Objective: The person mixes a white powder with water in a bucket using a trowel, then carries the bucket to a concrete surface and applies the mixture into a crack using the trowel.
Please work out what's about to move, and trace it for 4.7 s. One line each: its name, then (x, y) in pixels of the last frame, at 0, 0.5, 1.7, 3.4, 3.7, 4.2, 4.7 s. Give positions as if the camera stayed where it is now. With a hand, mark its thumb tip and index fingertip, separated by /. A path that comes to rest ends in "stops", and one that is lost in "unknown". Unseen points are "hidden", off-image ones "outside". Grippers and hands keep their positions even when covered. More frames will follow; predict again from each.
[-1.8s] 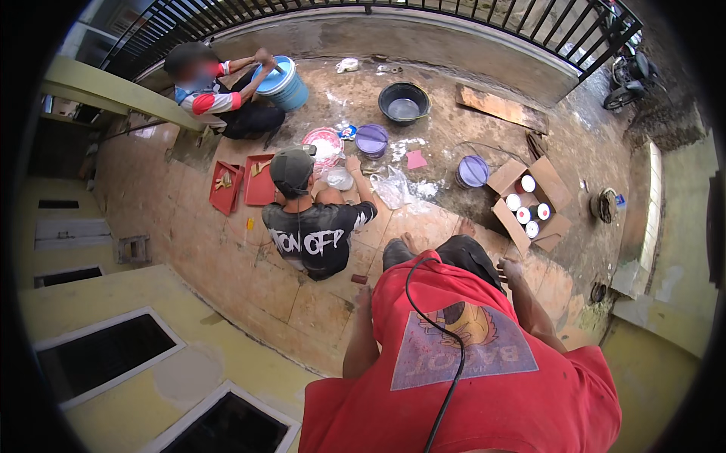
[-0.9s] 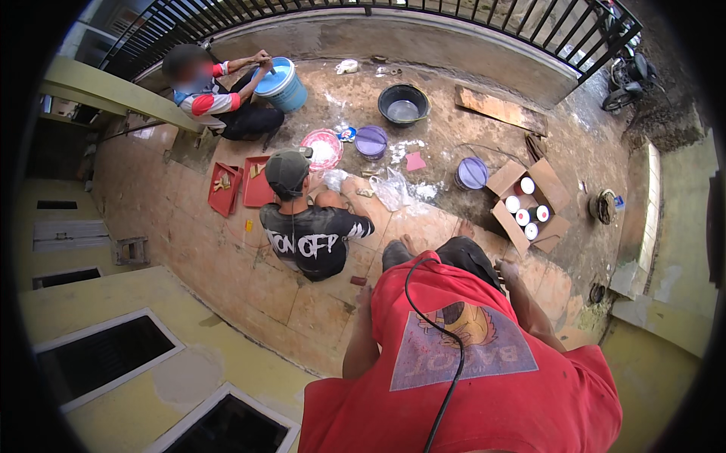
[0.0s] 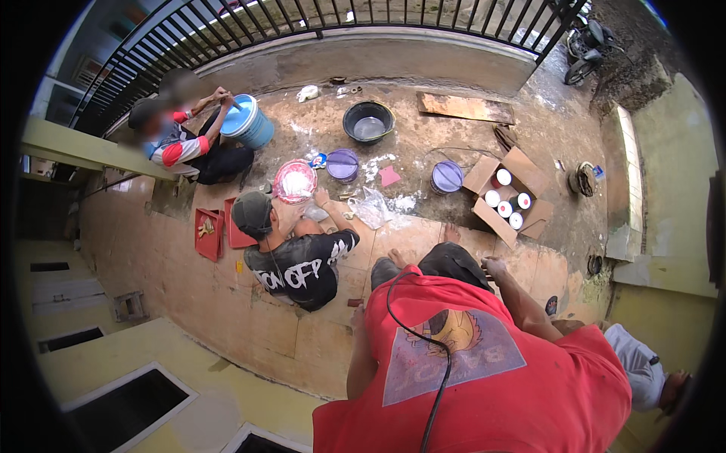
clear plastic bag of white powder: (314, 212) (314, 212) (314, 212) (314, 212) (300, 210) (309, 211) (304, 197)
left hand: (367, 305)/(364, 307) (366, 306)/(362, 307) (360, 281)/(363, 285) (335, 229)/(329, 232) (310, 223)/(307, 223) (302, 225)/(302, 224) (297, 205)/(296, 205)
right hand: (481, 260)/(480, 259) (476, 257)/(476, 256) (454, 195)/(456, 196) (326, 221)/(317, 203) (318, 221)/(311, 205) (317, 218)/(309, 203) (305, 194)/(301, 193)

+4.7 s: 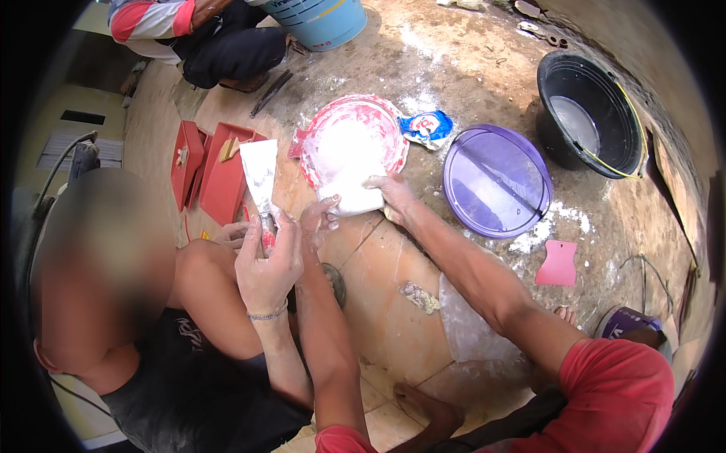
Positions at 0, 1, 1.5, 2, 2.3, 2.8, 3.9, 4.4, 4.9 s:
clear plastic bag of white powder: (353, 195) (344, 191) (349, 189) (347, 198) (347, 214) (353, 245) stops
purple lidded paint bucket: (497, 182) (497, 182) (497, 182) (497, 182) (497, 182) (500, 183) (568, 230) stops
blue and white glue pouch: (427, 127) (427, 127) (427, 127) (427, 127) (427, 127) (427, 127) (416, 123) (429, 124) (403, 127)
left hand: (333, 197)/(335, 193) (303, 207)/(301, 196) (313, 192)/(309, 185) (308, 208)/(301, 186) (310, 234)/(303, 209) (314, 260)/(313, 245) (370, 282)/(352, 293) (381, 287)/(356, 297) (380, 286)/(355, 296)
right hand: (364, 183)/(359, 173) (357, 203)/(339, 176) (366, 168)/(364, 143) (363, 155)/(362, 141) (362, 166)/(357, 156) (483, 119)/(488, 96) (417, 131)/(427, 97) (427, 130)/(423, 123) (382, 139)/(389, 134)

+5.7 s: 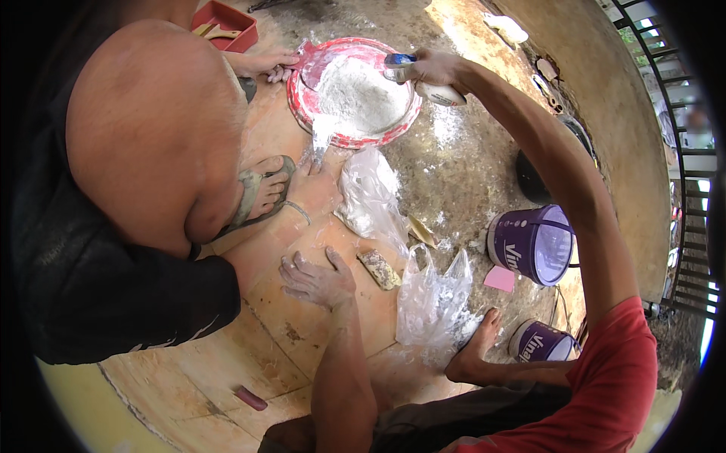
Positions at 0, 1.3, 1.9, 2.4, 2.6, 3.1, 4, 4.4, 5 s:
blue and white glue pouch: (425, 80) (415, 68) (432, 65) (429, 64) (425, 64) (427, 60) (423, 84) (422, 71) (407, 119)
right hand: (393, 78)/(402, 75) (370, 59)/(372, 64) (392, 65)/(402, 54) (389, 37)/(393, 61) (383, 31)/(386, 53) (384, 31)/(390, 50) (383, 64)/(393, 70) (377, 57)/(391, 49) (398, 132)/(411, 102)

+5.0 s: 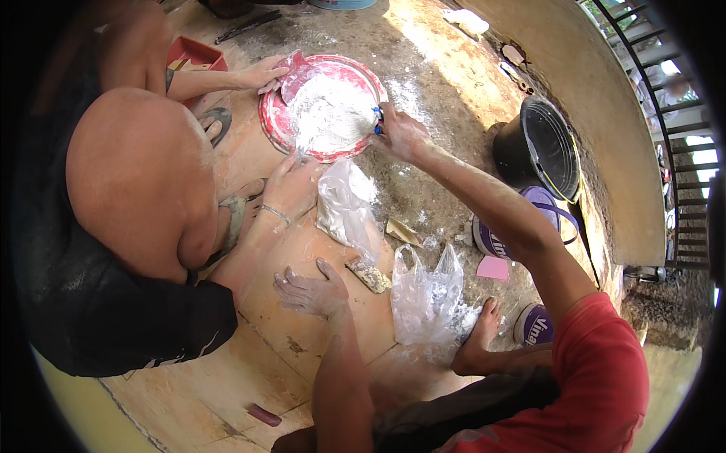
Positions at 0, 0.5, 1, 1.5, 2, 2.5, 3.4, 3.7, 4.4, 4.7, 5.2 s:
blue and white glue pouch: (379, 125) (401, 152) stops
black bucket with yellow handle: (539, 151) (548, 147) (543, 119) (467, 65) (419, 64) (410, 59) (394, 51) (384, 50) (373, 48) stops
right hand: (374, 139)/(382, 108) (506, 139)/(526, 130) (535, 144)/(532, 134) (485, 122)/(482, 120) (442, 113)/(441, 116) (433, 104)/(430, 105) (419, 90)/(414, 91) (415, 87)/(408, 88) (411, 81)/(400, 82) stops

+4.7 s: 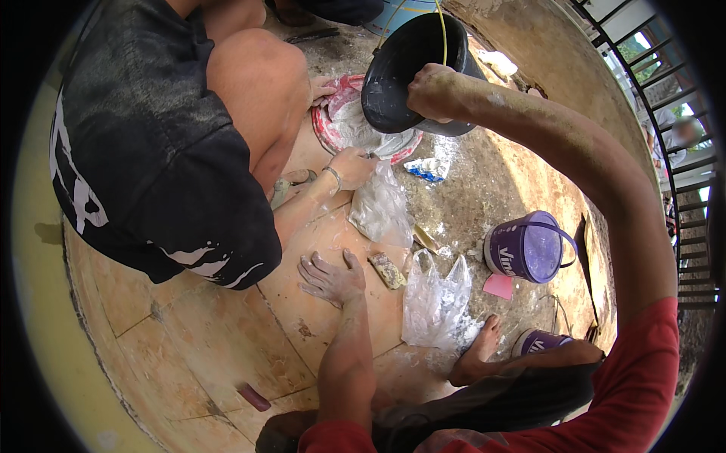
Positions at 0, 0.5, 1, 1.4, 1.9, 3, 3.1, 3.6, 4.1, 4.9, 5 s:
black bucket with yellow handle: (421, 75) (422, 74) (422, 74) (427, 75) (429, 75) (511, 138) (513, 141) (516, 147) (508, 144) stops
right hand: (444, 107)/(435, 106) (444, 105)/(435, 104) (444, 103)/(437, 103) (448, 104)/(441, 104) (454, 112)/(441, 106) (518, 171)/(515, 162) (519, 176)/(517, 167) (522, 202)/(522, 187) (543, 172)/(551, 176) (539, 175)/(532, 184) (538, 175)/(532, 183)

